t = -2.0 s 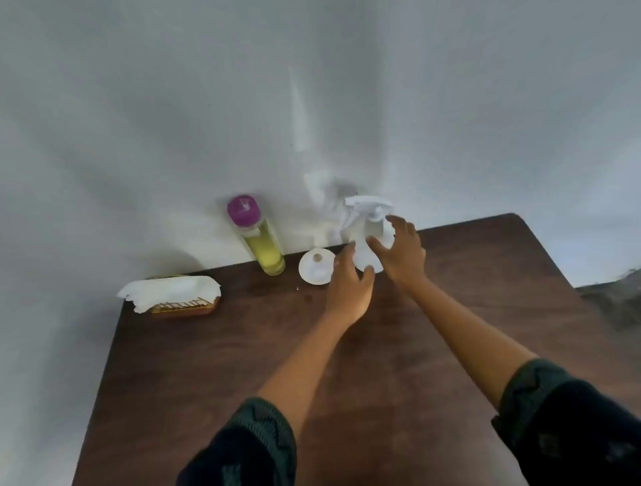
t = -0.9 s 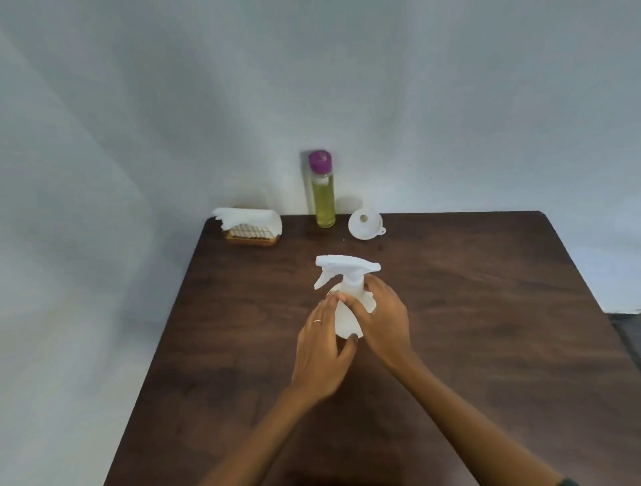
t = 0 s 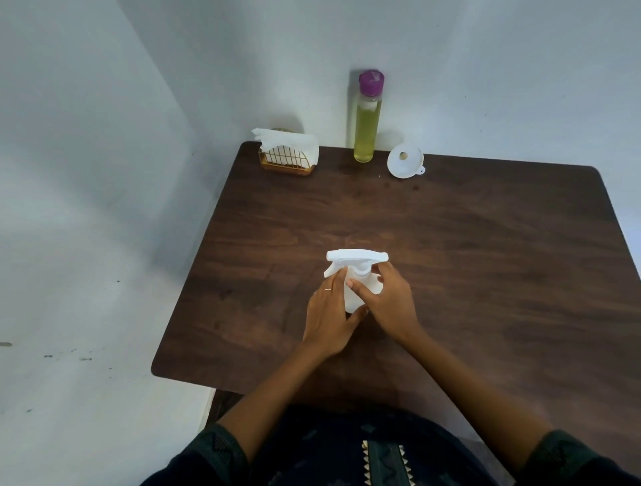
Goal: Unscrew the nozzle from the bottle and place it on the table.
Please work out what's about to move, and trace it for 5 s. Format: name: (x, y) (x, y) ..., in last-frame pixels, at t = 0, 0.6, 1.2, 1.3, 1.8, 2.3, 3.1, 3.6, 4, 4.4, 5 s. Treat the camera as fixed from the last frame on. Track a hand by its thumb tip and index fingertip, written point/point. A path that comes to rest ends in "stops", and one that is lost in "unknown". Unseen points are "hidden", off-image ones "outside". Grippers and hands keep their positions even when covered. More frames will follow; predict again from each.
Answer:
white spray nozzle with tube: (358, 261) (358, 263) (357, 261) (356, 262) (355, 261) (357, 259) (352, 225) (366, 151) (400, 98) (448, 71) (457, 227)
left hand: (368, 301)/(345, 267) (368, 295)/(355, 270) (368, 295)/(351, 265) (369, 294)/(353, 265) (369, 295)/(353, 268) (367, 293)/(350, 263) (369, 292)/(348, 256) stops
right hand: (349, 279)/(361, 258) (347, 275)/(360, 245) (349, 270)/(374, 225) (357, 276)/(371, 227) (339, 276)/(358, 229) (351, 273)/(371, 224) (348, 248)/(361, 208) (356, 187)/(383, 136) (385, 148)/(435, 73) (428, 123)/(487, 51) (465, 238)/(462, 232)

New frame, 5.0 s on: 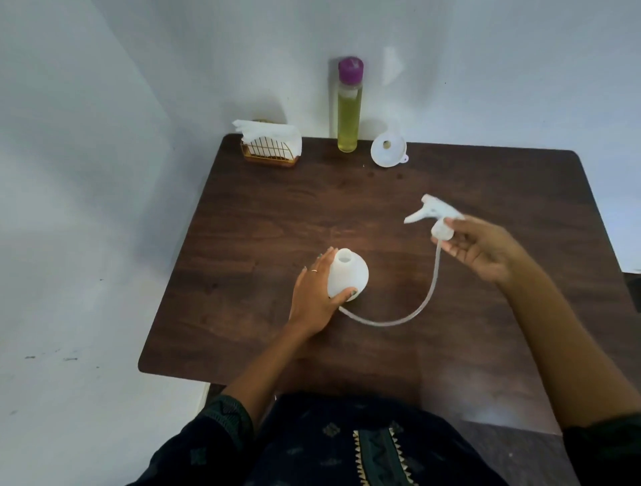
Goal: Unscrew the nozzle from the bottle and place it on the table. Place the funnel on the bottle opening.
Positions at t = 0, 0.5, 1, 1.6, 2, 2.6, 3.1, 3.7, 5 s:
white spray nozzle with tube: (438, 212) (397, 256) (386, 255) stops
white plastic funnel: (389, 149) (389, 149) (389, 149) (389, 149) (389, 149) (388, 146) (387, 132) (373, 195) (350, 231)
left hand: (355, 285)/(333, 247) (355, 285)/(333, 246) (355, 285)/(333, 248) (347, 285)/(330, 243) (330, 192)/(334, 181) (384, 166)/(366, 145) (375, 146)/(367, 121) (348, 230)/(343, 204) (344, 257)/(335, 247)
right hand: (445, 224)/(443, 217) (400, 270)/(397, 254) (389, 266)/(399, 254) (411, 250)/(416, 253) (432, 211)/(433, 209) (392, 163)/(406, 140) (403, 144)/(409, 123) (400, 182)/(392, 165) (379, 217)/(372, 202)

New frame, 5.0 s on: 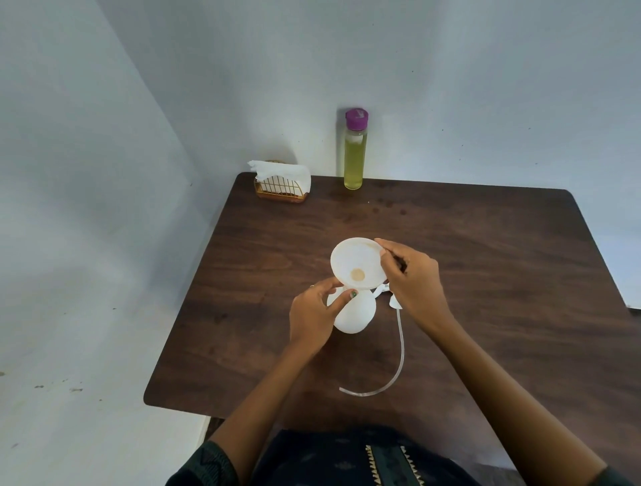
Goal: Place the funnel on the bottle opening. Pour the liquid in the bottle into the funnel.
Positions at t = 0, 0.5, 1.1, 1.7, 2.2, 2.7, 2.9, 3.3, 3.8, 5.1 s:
clear bottle of yellow liquid: (355, 158) (355, 158) (355, 158) (355, 158) (354, 156) (346, 124) (343, 95) (350, 106) (355, 130) (354, 136)
purple bottle cap: (357, 119) (357, 119) (357, 119) (357, 119) (355, 120) (347, 56) outside outside outside (368, 17)
left hand: (352, 288)/(343, 279) (350, 291)/(336, 278) (343, 304)/(330, 265) (348, 189)/(334, 170) (360, 162)/(347, 154) (360, 127)/(335, 116) (366, 99)/(336, 73) (381, 97)/(347, 66) (387, 119)/(359, 87) (387, 130)/(354, 91)
right hand: (386, 250)/(378, 236) (374, 260)/(375, 244) (395, 238)/(392, 236) (370, 175)/(374, 166) (348, 153)/(362, 145) (339, 114)/(359, 110) (333, 80)/(357, 74) outside outside (307, 27)/(337, 27)

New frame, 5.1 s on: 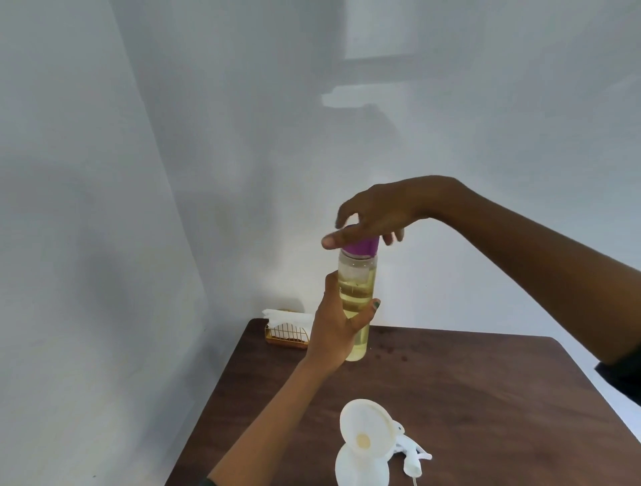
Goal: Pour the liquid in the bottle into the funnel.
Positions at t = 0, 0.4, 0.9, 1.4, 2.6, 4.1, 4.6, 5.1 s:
clear bottle of yellow liquid: (356, 301) (356, 301) (354, 300) (352, 298) (355, 306) (378, 320) (410, 368) (409, 398)
purple bottle cap: (361, 243) (355, 239) (354, 234) (374, 230) outside stops
left hand: (379, 297)/(353, 271) (379, 296)/(355, 273) (375, 298)/(350, 274) (376, 303)/(350, 276) (371, 318)/(350, 300) (398, 340)/(373, 302) (344, 399)/(346, 416) (342, 406)/(342, 436)
right hand: (326, 249)/(342, 241) (346, 268)/(330, 251) (352, 254)/(338, 241) (364, 239)/(359, 223) outside/(446, 481) (355, 316)/(357, 295) (387, 373)/(392, 359) (394, 417)/(395, 394)

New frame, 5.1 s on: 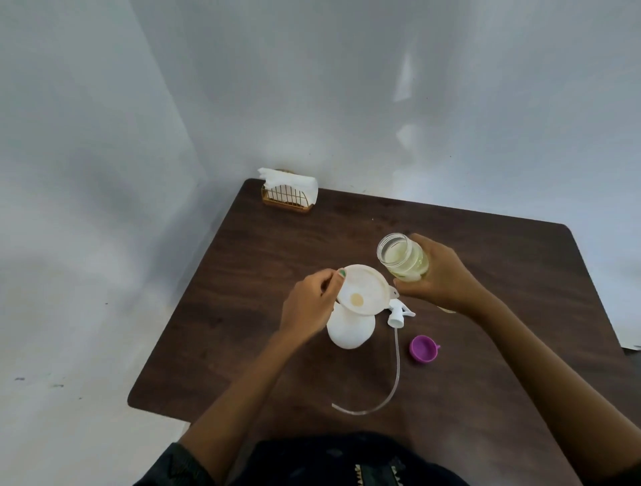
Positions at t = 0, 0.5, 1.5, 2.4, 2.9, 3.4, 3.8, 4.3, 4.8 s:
clear bottle of yellow liquid: (416, 269) (414, 273) (425, 275) (425, 277) (427, 278) stops
right hand: (394, 284)/(400, 264) (389, 293)/(396, 269) (395, 294)/(397, 267) (396, 296)/(403, 272) (399, 296)/(404, 272) (402, 296)/(404, 273) stops

